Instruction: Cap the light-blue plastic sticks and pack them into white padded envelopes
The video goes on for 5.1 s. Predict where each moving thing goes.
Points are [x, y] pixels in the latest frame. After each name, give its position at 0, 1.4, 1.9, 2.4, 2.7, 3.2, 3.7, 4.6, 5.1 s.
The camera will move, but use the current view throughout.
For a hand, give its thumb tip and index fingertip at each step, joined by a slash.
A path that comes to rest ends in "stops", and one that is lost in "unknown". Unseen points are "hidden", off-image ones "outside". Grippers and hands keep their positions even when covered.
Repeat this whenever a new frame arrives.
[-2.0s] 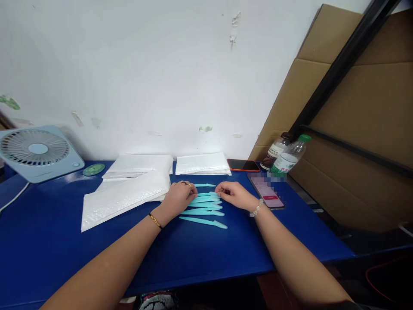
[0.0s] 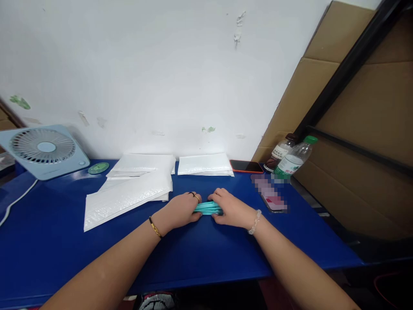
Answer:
white padded envelope: [128, 198] [171, 215] [170, 211] [171, 209] [172, 208] [177, 211] [172, 215] [184, 201] [189, 227]
bunch of light-blue plastic sticks: [207, 208] [229, 179] [223, 199] [221, 203] [224, 203] [219, 207] [213, 211] [216, 168] [232, 170]
left hand: [199, 214]/[200, 207] [194, 232]/[202, 195] [186, 216]/[199, 184] [188, 214]/[199, 184] [188, 215]/[201, 184] [199, 224]/[209, 190] [201, 230]/[208, 190] [187, 157]/[186, 159] [183, 163]/[181, 162]
right hand: [214, 216]/[209, 203] [237, 191]/[234, 188] [237, 208]/[233, 205] [238, 206]/[232, 205] [239, 209]/[236, 208] [222, 216]/[214, 201] [220, 213]/[216, 203] [226, 172]/[226, 172] [240, 166]/[241, 169]

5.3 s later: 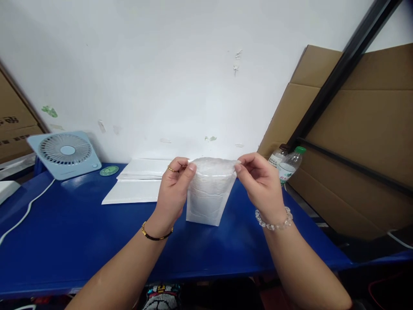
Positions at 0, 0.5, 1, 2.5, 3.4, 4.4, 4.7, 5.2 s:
white padded envelope: [209, 190] [210, 194] [177, 206] [204, 170] [209, 176] [188, 167] [165, 151] [172, 170]
left hand: [194, 166]/[192, 165] [212, 191]/[213, 186] [181, 185]/[202, 196] [165, 191]/[164, 178] [198, 183]/[171, 157] [192, 148]/[179, 137] [175, 131]/[170, 126] [193, 180]/[191, 150]
right hand: [235, 167]/[236, 168] [231, 180]/[226, 172] [217, 180]/[218, 179] [207, 175]/[203, 164] [234, 182]/[227, 179] unknown

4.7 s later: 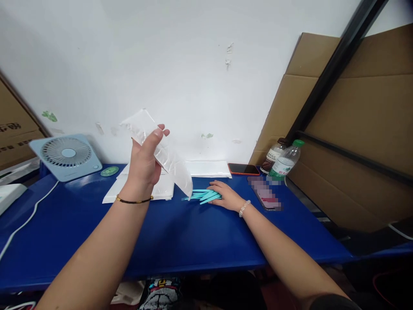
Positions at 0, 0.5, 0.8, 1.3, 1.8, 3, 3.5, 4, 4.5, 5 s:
white padded envelope: [157, 150] [167, 168] [144, 186] stops
left hand: [162, 130]/[160, 125] [187, 178]/[186, 149] [183, 195]/[183, 171] [195, 189]/[194, 191] [207, 183]/[205, 186] [204, 187]/[204, 190] [215, 198]/[210, 198] [204, 187]/[203, 188] [208, 196]/[206, 197] [204, 187]/[204, 187]
right hand: [210, 204]/[206, 190] [212, 207]/[207, 192] [216, 197]/[211, 188] [220, 195]/[219, 193] [226, 186]/[226, 188] [225, 189]/[227, 192] [228, 201]/[229, 200] [228, 188]/[229, 189] [218, 195]/[220, 195] [227, 194]/[229, 194]

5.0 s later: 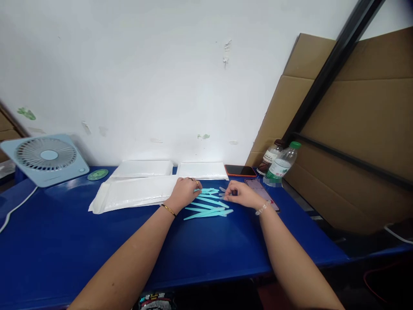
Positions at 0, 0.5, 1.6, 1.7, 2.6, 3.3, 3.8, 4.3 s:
light-blue plastic stick: hidden hidden [214, 221] [214, 221] [214, 221] [214, 221] [215, 209] [207, 188]
left hand: [201, 191]/[201, 191] [204, 194]/[203, 197] [201, 191]/[201, 192] [204, 196]/[203, 196] [208, 212]/[205, 208] [203, 198]/[201, 196] [206, 208]/[204, 208] [205, 191]/[207, 200]
right hand: [225, 198]/[227, 198] [223, 197]/[225, 198] [224, 198]/[227, 198] [223, 207]/[225, 205] [222, 214]/[222, 212] [227, 196]/[228, 198] [227, 214]/[230, 211] [225, 186]/[227, 183]

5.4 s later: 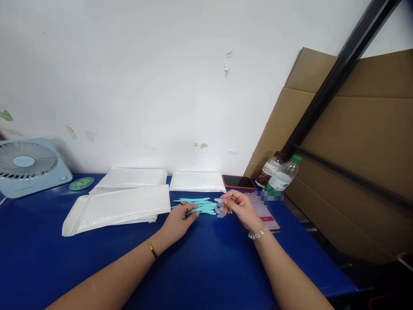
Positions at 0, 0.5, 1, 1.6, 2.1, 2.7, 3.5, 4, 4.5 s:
light-blue plastic stick: [201, 208] [204, 222] [202, 238] stops
light-blue plastic stick: hidden hidden hidden hidden [203, 209] [203, 209] [204, 211] [205, 239] [204, 245]
left hand: [198, 212]/[200, 211] [200, 224]/[202, 220] [191, 213]/[191, 210] [195, 220]/[192, 225] [194, 211]/[191, 216] [194, 211]/[191, 217] [195, 212]/[192, 218] [198, 225]/[196, 223] [196, 233]/[194, 230]
right hand: [222, 200]/[221, 199] [217, 218]/[216, 215] [224, 218]/[223, 216] [228, 217]/[227, 219] [225, 198]/[225, 199] [224, 199]/[226, 203] [216, 206]/[217, 210] [218, 208]/[219, 210] [224, 203]/[225, 205]

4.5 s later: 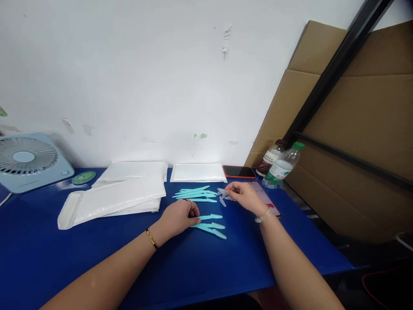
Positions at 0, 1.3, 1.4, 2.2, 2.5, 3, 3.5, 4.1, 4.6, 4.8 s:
light-blue plastic stick: hidden [204, 200] [204, 200] [201, 197] [201, 196] [204, 198] [204, 218] stops
light-blue plastic stick: hidden hidden hidden hidden hidden hidden [198, 195] [204, 197] [206, 193] [206, 199]
left hand: [199, 220]/[197, 218] [198, 209]/[195, 208] [195, 204]/[195, 201] [189, 201]/[190, 203] [191, 200]/[189, 202] [192, 202]/[191, 204] [190, 199]/[191, 195] [195, 200]/[193, 202] [197, 199]/[194, 202] [198, 203]/[194, 205]
right hand: [225, 192]/[226, 194] [224, 202]/[223, 204] [227, 199]/[227, 201] [225, 190]/[223, 190] [225, 187]/[225, 190] [218, 197]/[218, 195] [231, 198]/[231, 198] [230, 199]/[229, 197] [223, 188]/[227, 186] [220, 195]/[223, 195]

